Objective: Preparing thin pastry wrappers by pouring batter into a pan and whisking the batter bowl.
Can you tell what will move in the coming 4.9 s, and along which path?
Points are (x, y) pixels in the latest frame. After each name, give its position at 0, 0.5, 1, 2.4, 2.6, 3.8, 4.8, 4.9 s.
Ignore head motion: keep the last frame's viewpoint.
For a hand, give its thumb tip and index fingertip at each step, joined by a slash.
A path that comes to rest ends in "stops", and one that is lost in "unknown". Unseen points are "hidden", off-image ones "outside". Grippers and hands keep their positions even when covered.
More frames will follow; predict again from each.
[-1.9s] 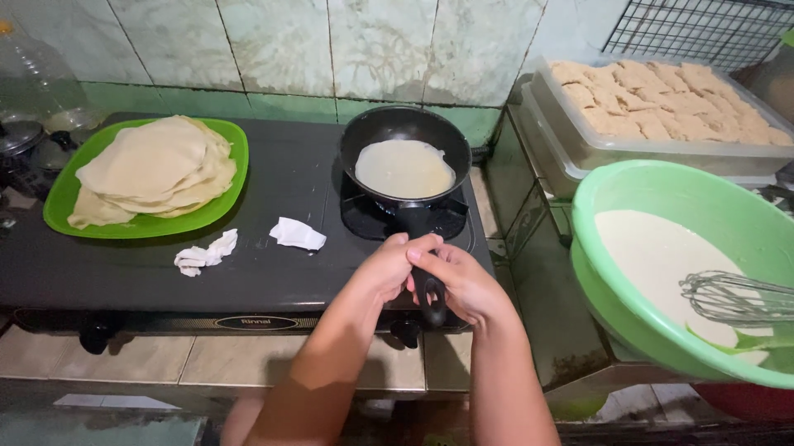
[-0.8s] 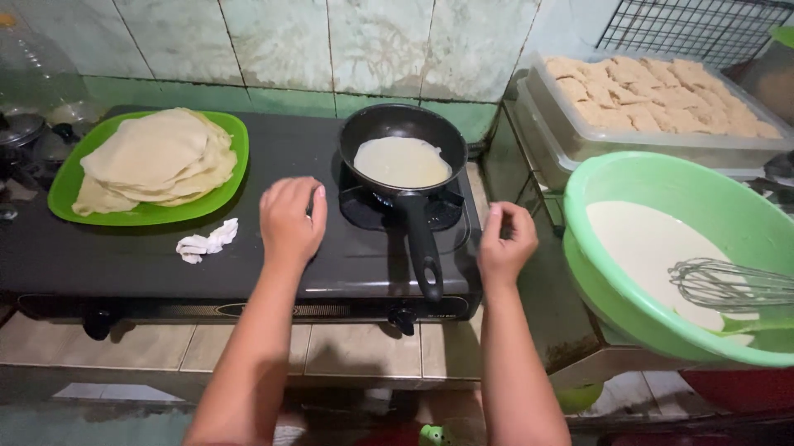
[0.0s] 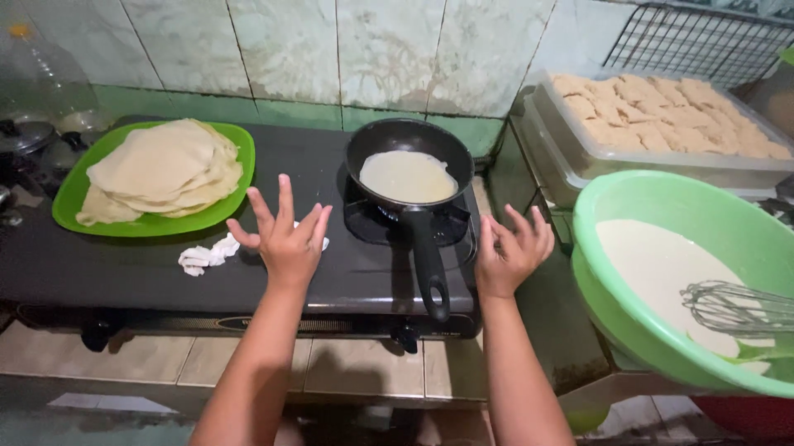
left hand: (325, 208)/(319, 211) (305, 215)/(308, 232) (311, 203)/(314, 193) (317, 206)/(320, 201) (313, 201)/(307, 181) (438, 169)/(438, 187) (444, 199)/(442, 213) (448, 201)/(445, 215)
right hand: (489, 219)/(492, 219) (497, 236)/(500, 212) (487, 223)/(487, 217) (496, 217)/(501, 194) (496, 216)/(502, 195) (452, 182)/(523, 123) (460, 194)/(514, 130) (460, 195)/(513, 130)

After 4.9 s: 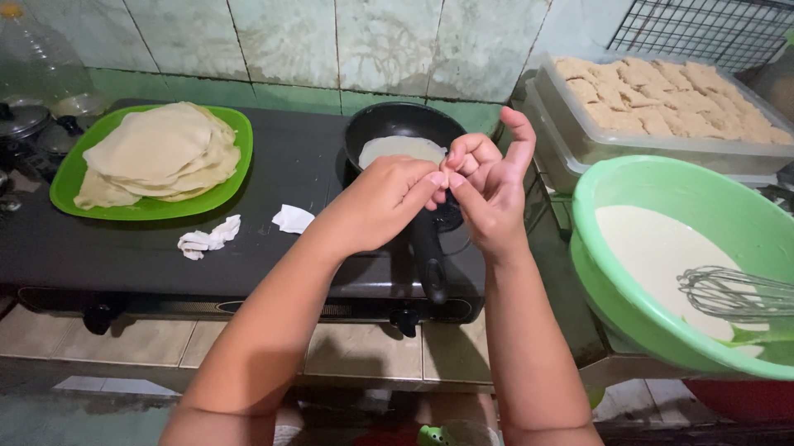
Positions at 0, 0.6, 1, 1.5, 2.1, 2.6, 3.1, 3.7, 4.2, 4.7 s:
left hand: (439, 180)/(437, 195) (434, 183)/(435, 195) (439, 184)/(438, 200) (428, 174)/(431, 192) (413, 184)/(418, 194) (415, 184)/(416, 198) (399, 171)/(406, 178) (325, 189)/(310, 151) (340, 201)/(314, 157) (338, 202)/(319, 162)
right hand: (452, 174)/(504, 109) (452, 175)/(502, 111) (449, 177)/(501, 112) (443, 173)/(511, 114) (434, 186)/(501, 147) (431, 195)/(497, 157) (447, 186)/(507, 150) (504, 191)/(529, 171) (497, 205)/(529, 175) (496, 205)/(528, 177)

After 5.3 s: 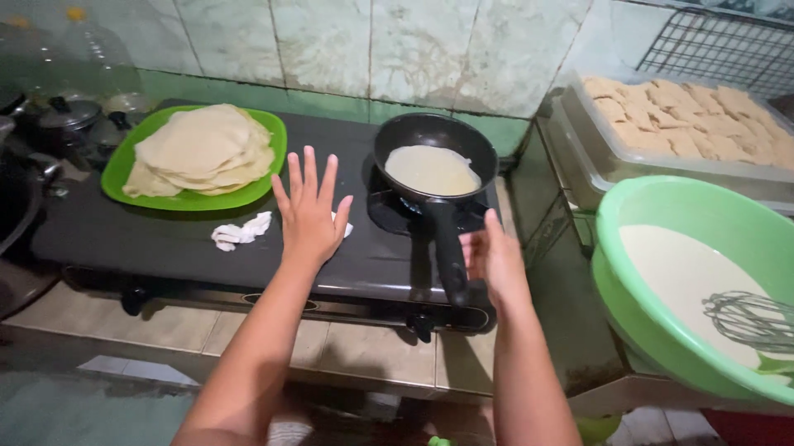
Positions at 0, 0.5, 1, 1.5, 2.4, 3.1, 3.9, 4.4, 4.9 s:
black frying pan: (435, 165) (427, 165) (323, 80) (167, 127) (171, 126) (247, 34) (459, 142) (456, 165) (449, 172)
thin round pastry wrapper: (432, 170) (421, 169) (332, 88) (195, 173) (216, 143) stops
left hand: (348, 199)/(333, 159) (349, 196)/(359, 196) (284, 208)/(284, 205) (174, 239)/(186, 244) (170, 241)/(186, 245) (206, 232)/(221, 237) (432, 192)/(452, 220) (446, 212)/(428, 230) (439, 218)/(440, 244)
right hand: (493, 213)/(466, 235) (428, 218)/(430, 226) (337, 183)/(341, 185) (288, 198)/(286, 183) (293, 194)/(290, 176) (298, 154)/(299, 149) (459, 214)/(457, 222) (440, 225)/(438, 237) (444, 234)/(426, 264)

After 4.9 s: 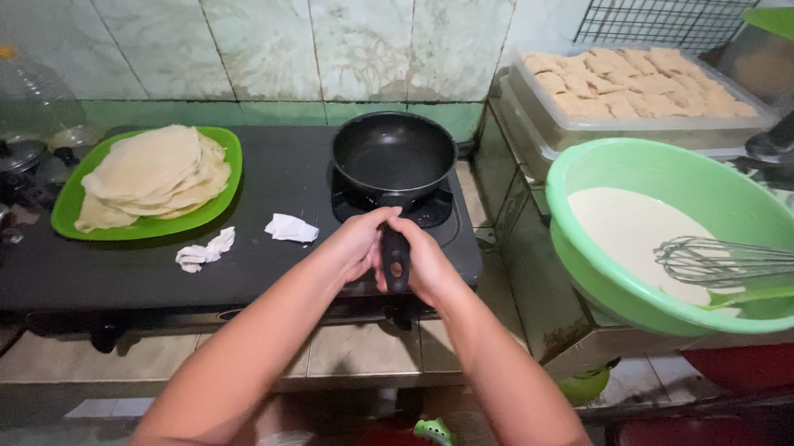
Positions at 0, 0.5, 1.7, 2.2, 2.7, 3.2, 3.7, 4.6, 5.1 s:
black frying pan: (393, 161) (400, 161) (407, 161) (437, 138) (472, 156) (476, 165) stops
green plastic ladle: (739, 297) (739, 297) (683, 272) (696, 218) (664, 216) (661, 259) (688, 214) (658, 263) (668, 217)
left hand: (395, 207)/(399, 233) (402, 217)/(406, 232) (391, 221)/(383, 229) (400, 224)/(387, 232) (425, 247)/(410, 255) (424, 256)/(410, 263) stops
right hand: (397, 222)/(385, 253) outside (776, 261)/(774, 255) (776, 217)/(770, 208) (731, 216)/(720, 211) (762, 254)/(750, 243) (782, 212)/(761, 213) (759, 258)/(747, 246) (762, 219)/(749, 215)

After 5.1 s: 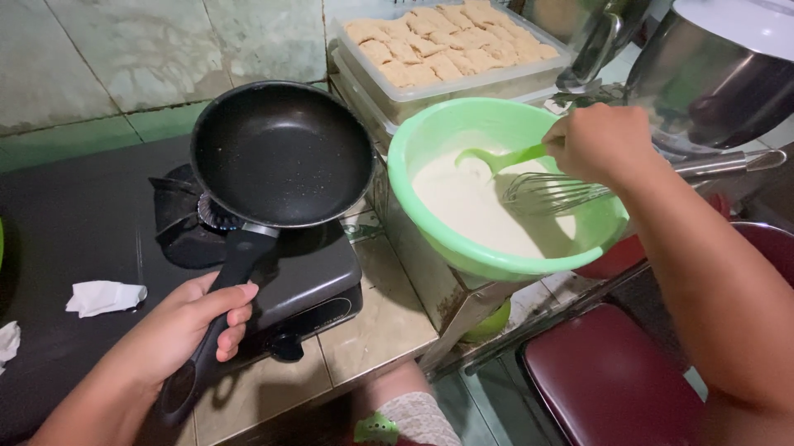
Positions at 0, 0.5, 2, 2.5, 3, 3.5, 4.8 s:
black frying pan: (282, 164) (290, 160) (291, 137) (292, 138) (288, 156) (279, 163) (230, 196)
green plastic ladle: (501, 161) (492, 176) (504, 165) (503, 169) (500, 153) (501, 132) (281, 146)
left hand: (252, 288)/(242, 302) (265, 282)/(251, 297) (301, 255)/(291, 270) (296, 261)/(286, 274) (269, 277)/(260, 291) (269, 283)/(259, 296) (227, 315)/(221, 326)
right hand: (558, 150)/(550, 148) (548, 172)/(554, 153) (563, 160)/(569, 142) (565, 160)/(572, 143) (567, 141)/(572, 121) (576, 126)/(582, 104) (328, 131)/(329, 113)

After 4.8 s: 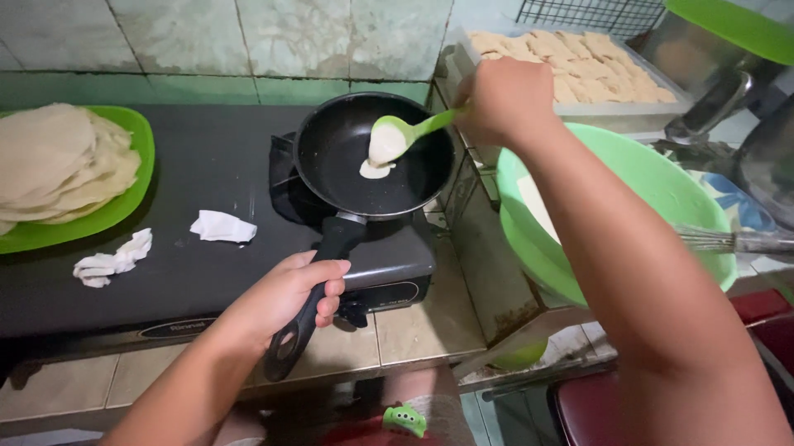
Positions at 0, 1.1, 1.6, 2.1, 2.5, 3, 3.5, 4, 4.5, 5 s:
black frying pan: (373, 162) (369, 135) (387, 135) (351, 134) (340, 103) (359, 98) (363, 117) (370, 100) (372, 111) (367, 97)
green plastic ladle: (412, 131) (412, 118) (425, 96) (393, 87) (372, 60) (401, 81) (423, 94) (413, 61) (411, 68) (407, 61)
left hand: (345, 264)/(336, 272) (345, 208)/(324, 227) (354, 226)/(339, 243) (347, 222)/(338, 243) (337, 229)/(331, 251) (333, 183)/(310, 207) (345, 157)/(333, 160) (387, 171)/(380, 189) (382, 154)/(382, 177) (341, 109)/(334, 119)
right hand: (459, 127)/(463, 111) (471, 118)/(459, 108) (485, 95)/(475, 90) (454, 70)/(442, 70) (444, 61)/(440, 50) (465, 90)/(463, 75) (477, 100)/(472, 86) (476, 65)/(460, 56) (469, 62)/(469, 57) (473, 54)/(458, 46)

